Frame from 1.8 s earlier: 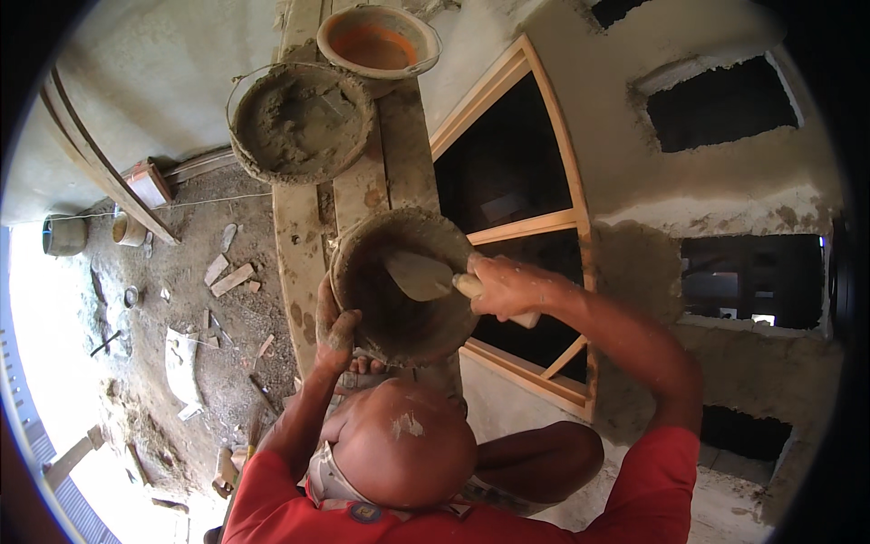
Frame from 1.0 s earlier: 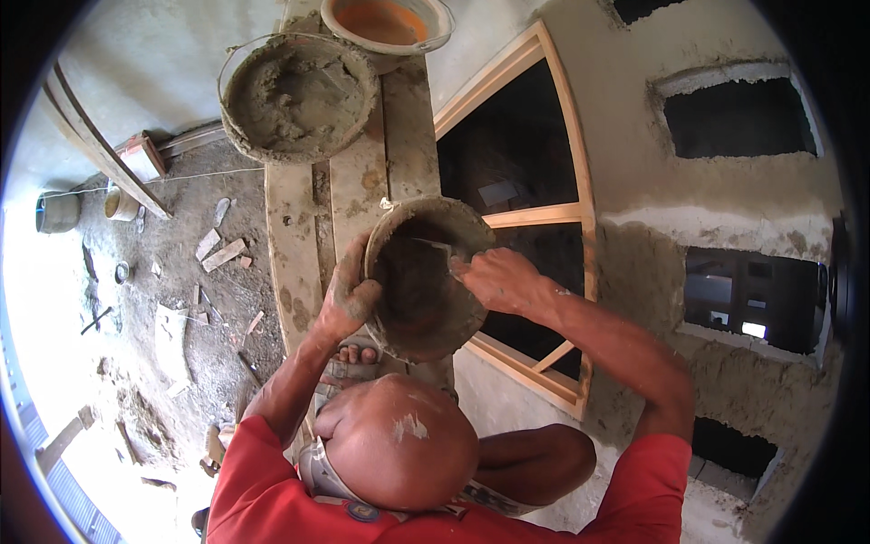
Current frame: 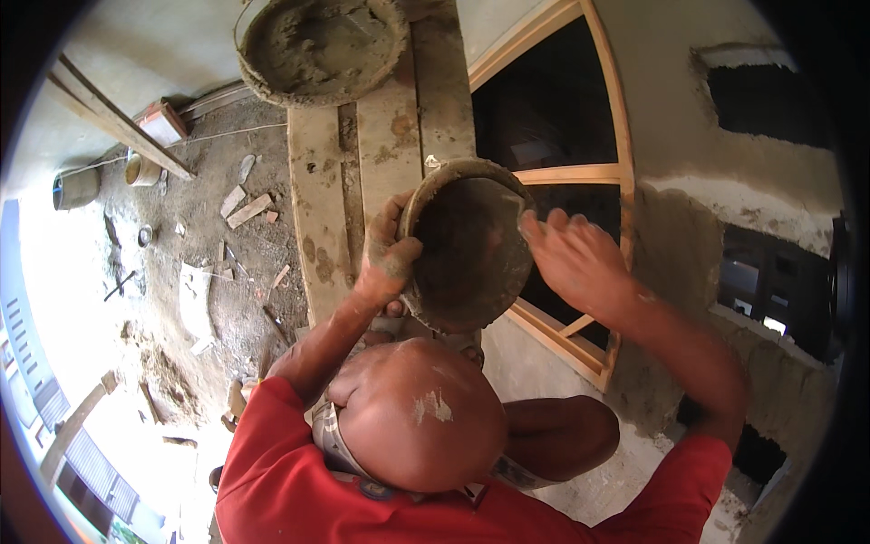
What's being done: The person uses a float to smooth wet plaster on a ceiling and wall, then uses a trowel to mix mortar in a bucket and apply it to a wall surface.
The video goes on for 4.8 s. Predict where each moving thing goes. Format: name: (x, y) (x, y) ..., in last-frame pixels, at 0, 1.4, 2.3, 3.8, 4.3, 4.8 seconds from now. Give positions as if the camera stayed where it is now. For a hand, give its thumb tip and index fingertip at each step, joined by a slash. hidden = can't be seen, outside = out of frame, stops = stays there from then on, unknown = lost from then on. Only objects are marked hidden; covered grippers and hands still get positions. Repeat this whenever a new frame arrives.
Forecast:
metal trowel with wooden handle: (521, 211) (457, 293) (490, 261) (496, 266) (502, 247) (530, 229)
left hand: (415, 249)/(426, 197) (395, 249)/(407, 199) (411, 230)/(423, 185) (418, 226)/(431, 179) (411, 221)/(427, 178) (420, 228)/(435, 187)
right hand: (550, 252)/(541, 229) (464, 316)/(454, 301) (512, 300)/(499, 270) (499, 303)/(504, 305) (502, 277)/(500, 278) (527, 268)/(528, 269)

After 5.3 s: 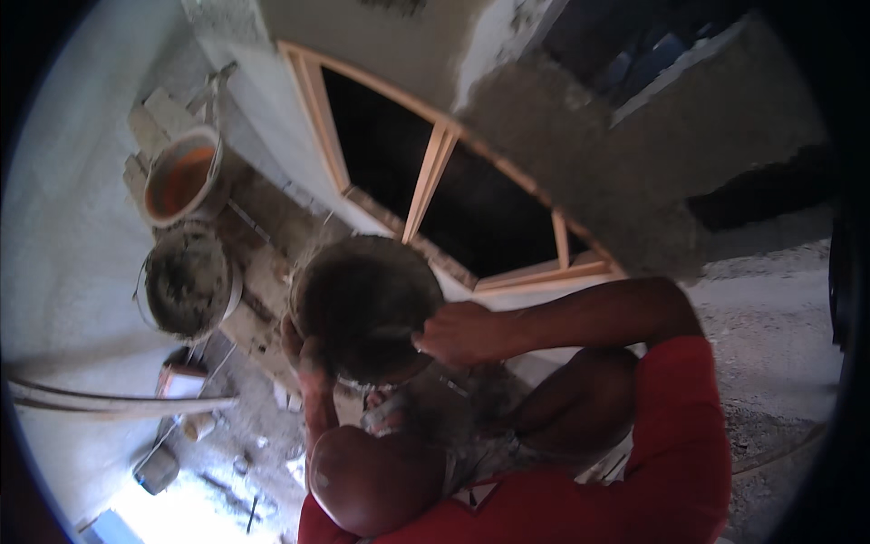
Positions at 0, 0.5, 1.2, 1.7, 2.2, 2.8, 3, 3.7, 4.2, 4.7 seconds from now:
metal trowel with wooden handle: (412, 336) (375, 269) (382, 318) (373, 305) (373, 281) (405, 313) (360, 261) (378, 319) (365, 307) (342, 276)
mortar-coated mixing bucket: (367, 309) (371, 308) (366, 309) (365, 306) (366, 304) (366, 303) (371, 302) (360, 309) (355, 309) (346, 312)
left hand: (319, 338)/(306, 305) (327, 332)/(311, 297) (322, 334)/(306, 300) (323, 331)/(309, 301) (324, 329)/(309, 299) (325, 327)/(306, 296) (331, 324)/(308, 290) (317, 333)/(303, 300) (293, 353)/(294, 333) (344, 381)/(329, 362)
right hand: (442, 346)/(445, 340) (400, 287)/(393, 274) (402, 319)/(389, 313) (405, 314)/(394, 306) (411, 287)/(393, 278) (429, 315)/(409, 305) (392, 276)/(374, 262) (399, 322)/(387, 311) (399, 310)/(379, 302) (375, 287)/(375, 285)

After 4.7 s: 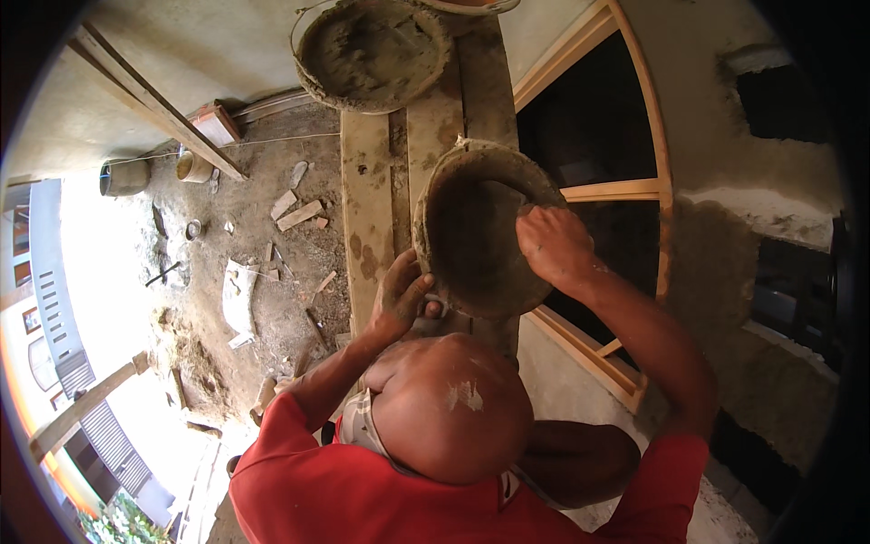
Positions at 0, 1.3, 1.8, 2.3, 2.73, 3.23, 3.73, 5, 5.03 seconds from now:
metal trowel with wooden handle: (522, 203) (572, 224) (549, 269) (572, 277) (479, 252) (500, 206) (521, 263) (447, 19) (442, 11)
mortar-coated mixing bucket: (491, 228) (481, 218) stops
left hand: (430, 278)/(425, 247) (429, 297)/(386, 253) (446, 273)/(450, 225) (403, 267)/(399, 248) (424, 261)/(417, 266) (422, 265)/(397, 226) (430, 258)/(420, 211) (321, 100)/(313, 100) (322, 93)/(320, 94)
right hand: (539, 240)/(538, 237) (607, 266)/(599, 237) (577, 291)/(578, 279) (600, 344)/(590, 292) (502, 322)/(495, 281) (511, 240)/(513, 236) (553, 278)/(538, 267) (497, 52)/(495, 34) (485, 35)/(483, 20)

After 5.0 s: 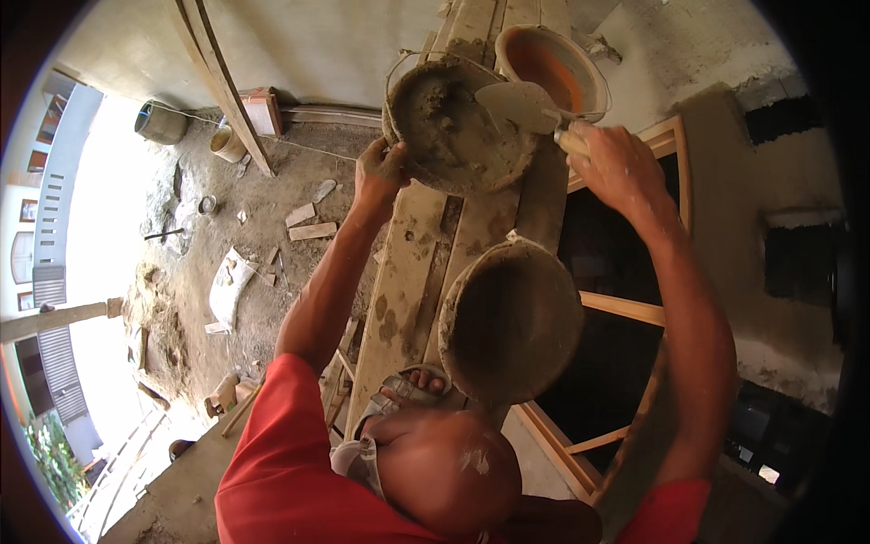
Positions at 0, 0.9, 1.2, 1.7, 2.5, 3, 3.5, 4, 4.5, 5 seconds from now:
metal trowel with wooden handle: (551, 121) (517, 110) (506, 144) (484, 151) (483, 150) (506, 155) (557, 205) (561, 353) (544, 343) (571, 323)
left hand: (403, 150)/(398, 146) (407, 145)/(412, 143) (411, 142)/(415, 141) (411, 142)/(413, 142) (407, 145)/(403, 145) (408, 143)/(409, 148) (403, 141)/(405, 147) (407, 138)/(407, 142) (467, 303)/(451, 278) (472, 323)/(449, 278)
right hand: (581, 162)/(583, 144) (552, 134)/(551, 122) (519, 153)/(524, 142) (482, 154)/(485, 159) (490, 159)/(490, 157) (512, 164)/(510, 164) (578, 237)/(570, 221) (579, 379)/(580, 352) (570, 372)/(559, 343) (578, 346)/(573, 319)

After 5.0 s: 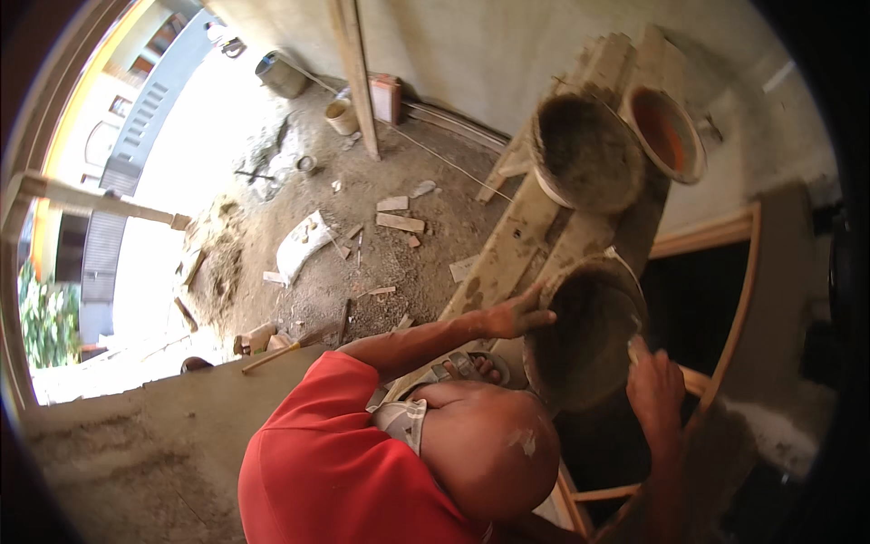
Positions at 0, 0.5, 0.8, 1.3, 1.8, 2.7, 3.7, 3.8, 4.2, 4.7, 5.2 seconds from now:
metal trowel with wooden handle: (633, 343) (598, 353) (612, 355) (622, 347) (599, 369) (604, 358) (619, 374) (634, 353) (585, 381) stops
mortar-coated mixing bucket: (585, 335) (587, 333) (589, 332) (591, 334) (595, 335) (601, 337) (603, 342) (604, 341) (608, 335) (603, 340) (601, 349)
left hand: (551, 318)/(538, 278) (544, 320)/(539, 268) (546, 328)/(548, 269) (548, 305)/(550, 270) (550, 313)/(560, 279) (561, 307)/(571, 268) (588, 322)/(595, 284) (589, 323)/(597, 284) (592, 324)/(599, 284) (566, 320)/(574, 275) (557, 320)/(566, 280)
right hand: (635, 366)/(636, 340) (608, 380)/(606, 381) (608, 381)/(612, 370) (610, 383)/(618, 373) (591, 397)/(595, 388) (590, 378)/(596, 375) (597, 397)/(602, 396) (614, 386)/(620, 387) (582, 407)/(585, 404) (588, 416)/(590, 402) (580, 402)/(582, 391)

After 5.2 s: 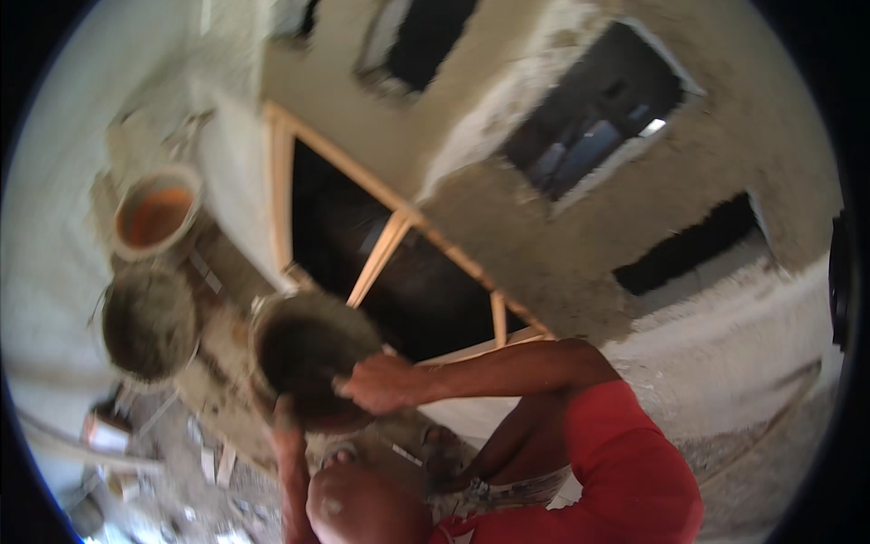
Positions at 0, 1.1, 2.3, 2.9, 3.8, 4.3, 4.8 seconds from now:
metal trowel with wooden handle: (340, 385) (339, 359) (334, 389) (347, 393) (331, 322) hidden hidden
mortar-coated mixing bucket: (317, 360) (314, 355) (313, 366) (308, 363) (293, 338) (291, 311) (310, 304)
left hand: (283, 400)/(249, 379) (281, 392)/(249, 364) (284, 400)/(252, 372) (276, 396)/(249, 377) (264, 393)/(264, 395) (270, 398)/(274, 405) (282, 390)/(289, 395)
right hand: (363, 395)/(354, 388) (362, 376)/(363, 368) (354, 389)/(342, 382) (368, 399)/(360, 394) (349, 354)/(349, 347) (347, 354)/(351, 348) (333, 384)/(343, 381)

